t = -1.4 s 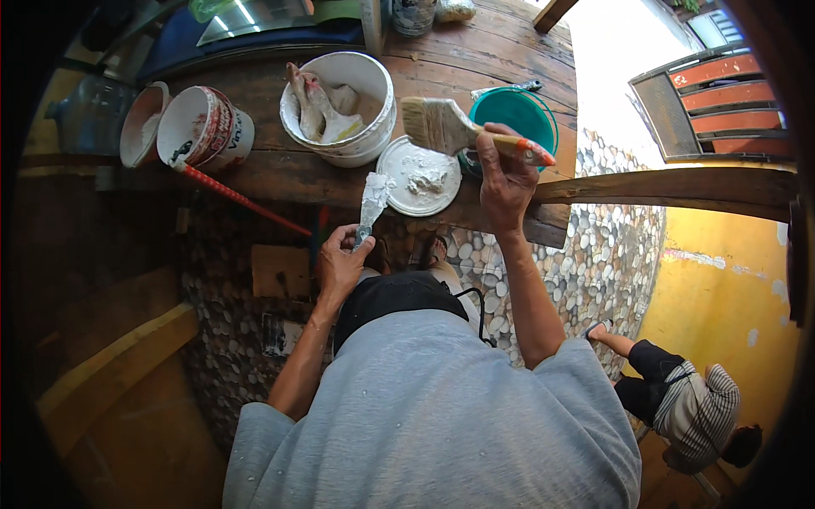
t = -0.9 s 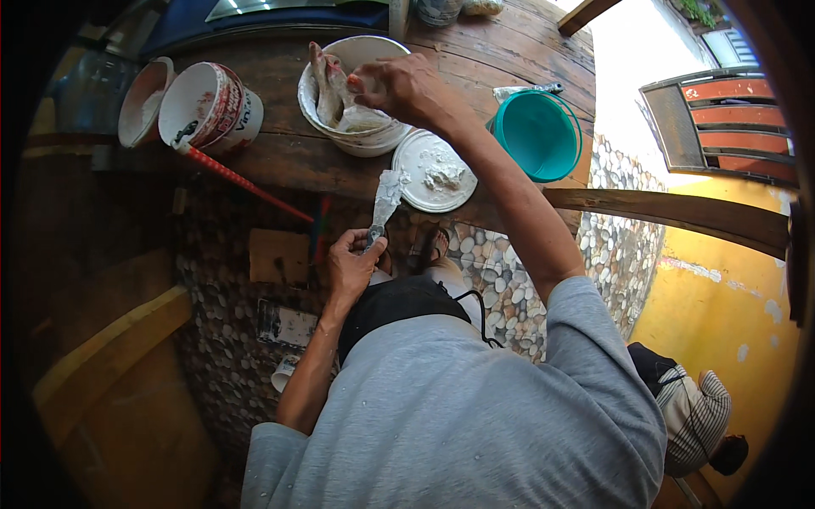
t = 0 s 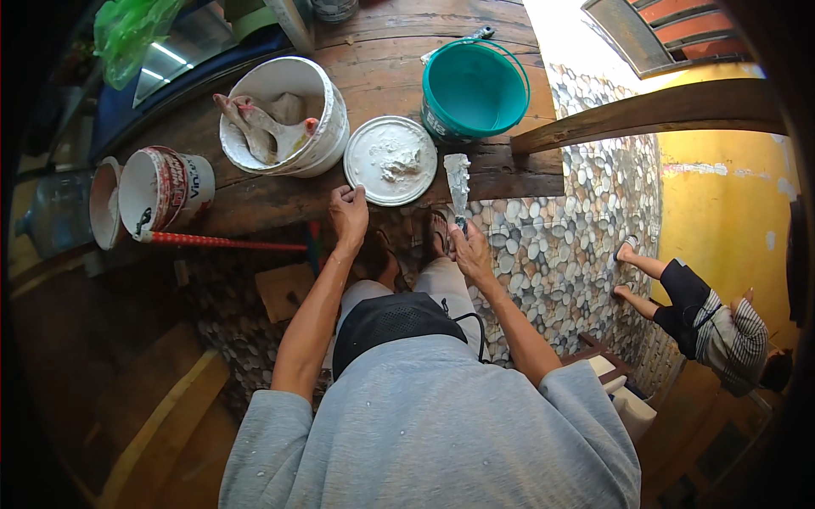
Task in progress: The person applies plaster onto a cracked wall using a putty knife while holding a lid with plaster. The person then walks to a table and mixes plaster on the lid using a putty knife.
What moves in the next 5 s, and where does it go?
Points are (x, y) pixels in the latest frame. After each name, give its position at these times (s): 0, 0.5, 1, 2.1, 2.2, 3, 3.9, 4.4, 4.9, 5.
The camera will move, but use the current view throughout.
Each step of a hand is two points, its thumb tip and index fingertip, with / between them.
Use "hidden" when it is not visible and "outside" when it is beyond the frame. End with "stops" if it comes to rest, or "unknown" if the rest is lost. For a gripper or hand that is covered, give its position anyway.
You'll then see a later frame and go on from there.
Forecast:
metal putty knife with dark handle: (458, 201) (459, 212) (475, 215) (538, 204) (528, 201) (546, 198) (498, 192) (559, 179) (530, 188) (514, 186)
round white lid with plaster: (391, 160) (401, 175) (420, 190) (417, 167) (416, 165) (416, 171) (415, 168) (422, 166) (420, 174) (419, 175)
left hand: (360, 188)/(351, 189) (380, 207)/(381, 198) (411, 230)/(416, 207) (400, 224)/(396, 164) (404, 225)/(397, 166) (412, 232)/(404, 181) (430, 219)/(426, 174) (428, 236)/(423, 173) unknown
right hand: (451, 226)/(449, 237) (462, 242)/(451, 243) (481, 244)/(485, 231) (547, 242)/(555, 227) (544, 245)/(542, 240) (552, 226)/(535, 233) (502, 241)/(520, 210) (553, 223)/(568, 198) (527, 224)/(546, 212) (526, 226)/(544, 214)

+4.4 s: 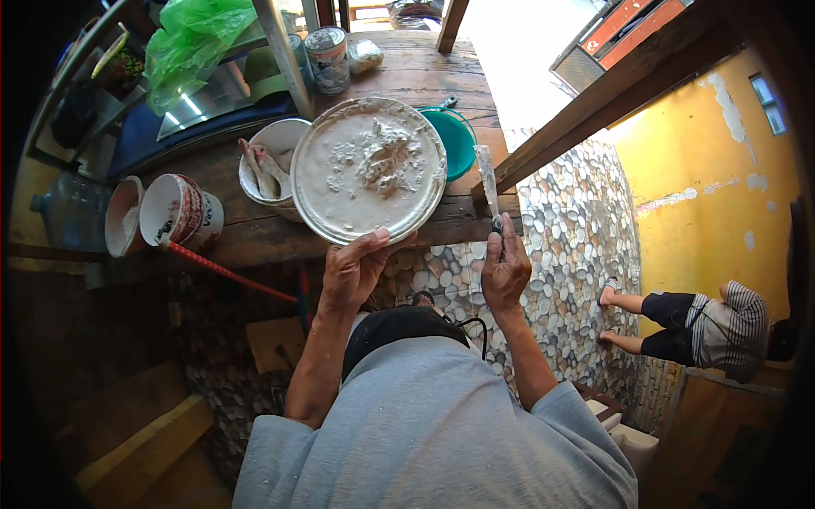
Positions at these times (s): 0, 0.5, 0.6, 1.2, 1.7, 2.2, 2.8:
metal putty knife with dark handle: (492, 201) (466, 209) (454, 209) (482, 213) (443, 227) (416, 215) (419, 216)
round white lid with plaster: (368, 172) (369, 183) (369, 185) (356, 187) (360, 194) (374, 198) (376, 195)
right hand: (492, 236)/(503, 216) (468, 238)/(482, 227) (468, 241)/(480, 228) (494, 242)/(503, 217) (467, 252)/(469, 231) (441, 253)/(444, 225) (449, 256)/(451, 225)

